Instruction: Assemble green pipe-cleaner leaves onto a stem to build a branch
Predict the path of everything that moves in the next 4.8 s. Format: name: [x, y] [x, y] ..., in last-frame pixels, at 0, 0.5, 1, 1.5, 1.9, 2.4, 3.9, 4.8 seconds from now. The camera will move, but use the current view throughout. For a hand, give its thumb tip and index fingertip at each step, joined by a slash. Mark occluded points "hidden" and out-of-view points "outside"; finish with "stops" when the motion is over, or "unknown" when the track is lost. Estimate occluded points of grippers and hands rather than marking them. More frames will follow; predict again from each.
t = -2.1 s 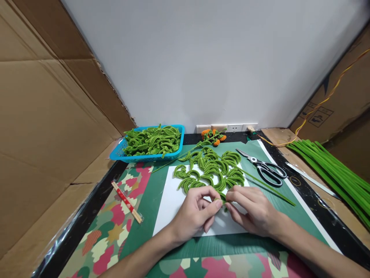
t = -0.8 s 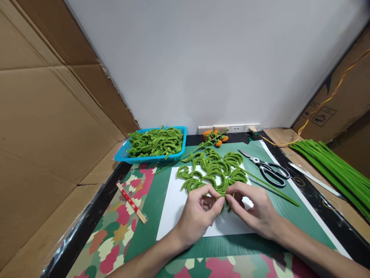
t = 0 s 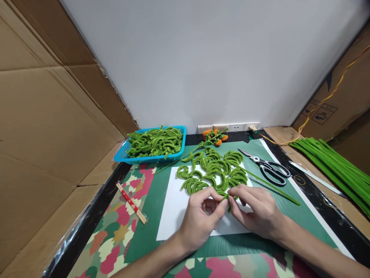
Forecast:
long green pipe cleaner: [273, 188] [273, 188] [273, 188] [273, 188] [273, 188] [273, 188] hidden [230, 177]
left hand: [228, 200]/[221, 207] [230, 203]/[225, 212] [231, 206]/[227, 215] [230, 210]/[221, 219] [232, 209]/[221, 218] [228, 206]/[225, 211] [195, 211]/[194, 216] [199, 176]/[198, 174]
right hand: [231, 197]/[228, 200] [231, 204]/[233, 213] [233, 202]/[237, 213] [231, 207]/[238, 218] [231, 208]/[238, 220] [231, 205]/[237, 214] [247, 169]/[242, 163] [248, 179]/[235, 184]

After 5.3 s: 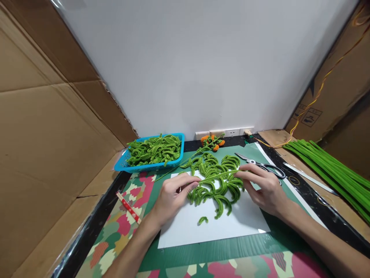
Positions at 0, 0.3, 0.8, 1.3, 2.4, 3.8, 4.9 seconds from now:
long green pipe cleaner: [225, 174] [227, 162] [213, 185] [222, 183] [226, 180] hidden hidden
left hand: [197, 183]/[203, 183] [208, 190]/[210, 190] [232, 221]/[231, 229] [246, 228]/[247, 246] [246, 226]/[246, 225] unknown
right hand: [245, 178]/[234, 178] [247, 183]/[231, 167] [229, 218]/[221, 182] [232, 200]/[225, 173] [225, 209]/[212, 208] unknown

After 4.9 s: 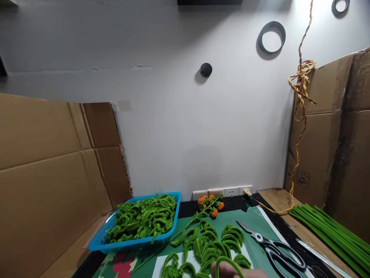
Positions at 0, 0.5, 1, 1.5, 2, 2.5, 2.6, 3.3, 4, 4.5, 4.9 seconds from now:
long green pipe cleaner: hidden hidden outside outside outside [236, 274] outside outside outside outside outside

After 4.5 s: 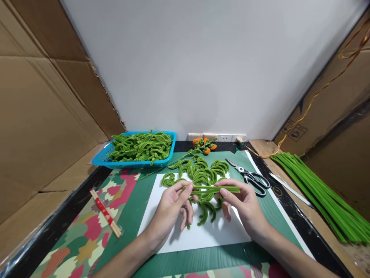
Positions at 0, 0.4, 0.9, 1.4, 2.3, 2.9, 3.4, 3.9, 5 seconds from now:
long green pipe cleaner: [212, 189] [208, 189] [205, 194] [205, 189] [205, 190] [205, 190] [206, 192] [215, 191] [211, 196]
left hand: [196, 184]/[195, 190] [188, 181]/[195, 187] [195, 187]/[199, 193] [188, 181]/[187, 199] [188, 179]/[180, 198] [189, 180]/[181, 199] [191, 184]/[182, 202] [195, 188]/[186, 207] [202, 193]/[204, 197]
right hand: [220, 191]/[215, 188] [218, 191]/[216, 189] [215, 196]/[210, 194] [222, 191]/[218, 189] [220, 193]/[215, 191] [222, 195]/[215, 193] [224, 193]/[217, 191] [223, 190]/[222, 185] [216, 198]/[218, 197]

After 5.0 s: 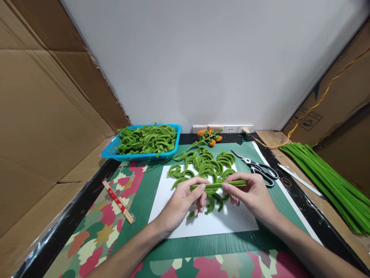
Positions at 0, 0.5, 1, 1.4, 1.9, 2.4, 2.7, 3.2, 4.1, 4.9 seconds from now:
long green pipe cleaner: [217, 185] [214, 188] [212, 188] [215, 190] [217, 197] [215, 196] [214, 194] [215, 205] [218, 206] [212, 201]
left hand: [208, 183]/[210, 187] [208, 183]/[210, 185] [206, 181]/[204, 190] [206, 182]/[203, 193] [213, 194]/[210, 196] [213, 192]/[209, 194] [213, 192]/[208, 195] [219, 203]/[214, 207] [221, 205]/[217, 209] [217, 201]/[213, 202]
right hand: [222, 188]/[223, 187] [220, 190]/[220, 191] [227, 194]/[218, 190] [227, 195]/[220, 195] [223, 199]/[221, 202] [222, 200]/[221, 209] [225, 199]/[217, 198] [222, 206]/[227, 218] [220, 207]/[226, 217] [223, 205]/[213, 205]

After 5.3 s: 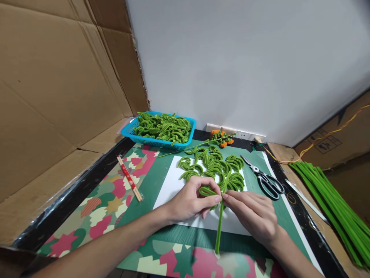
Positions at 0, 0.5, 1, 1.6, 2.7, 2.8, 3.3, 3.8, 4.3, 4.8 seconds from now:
long green pipe cleaner: [221, 196] [219, 195] [216, 185] [219, 189] [219, 181] [222, 180] [227, 184] [231, 176] [220, 185] [218, 189]
left hand: [226, 199]/[220, 198] [220, 195]/[218, 197] [211, 187]/[215, 189] [220, 189]/[217, 193] [219, 180]/[213, 180] [217, 175]/[210, 180] [221, 182]/[212, 185] [221, 187]/[216, 187] [218, 178]/[212, 178] [221, 183]/[212, 186]
right hand: [234, 203]/[223, 199] [230, 201]/[218, 197] [215, 183]/[217, 192] [233, 201]/[221, 193] [221, 181]/[220, 188] [221, 180]/[222, 186] [225, 180]/[227, 197] [235, 178]/[231, 177] [220, 188]/[217, 189] [215, 191]/[207, 194]

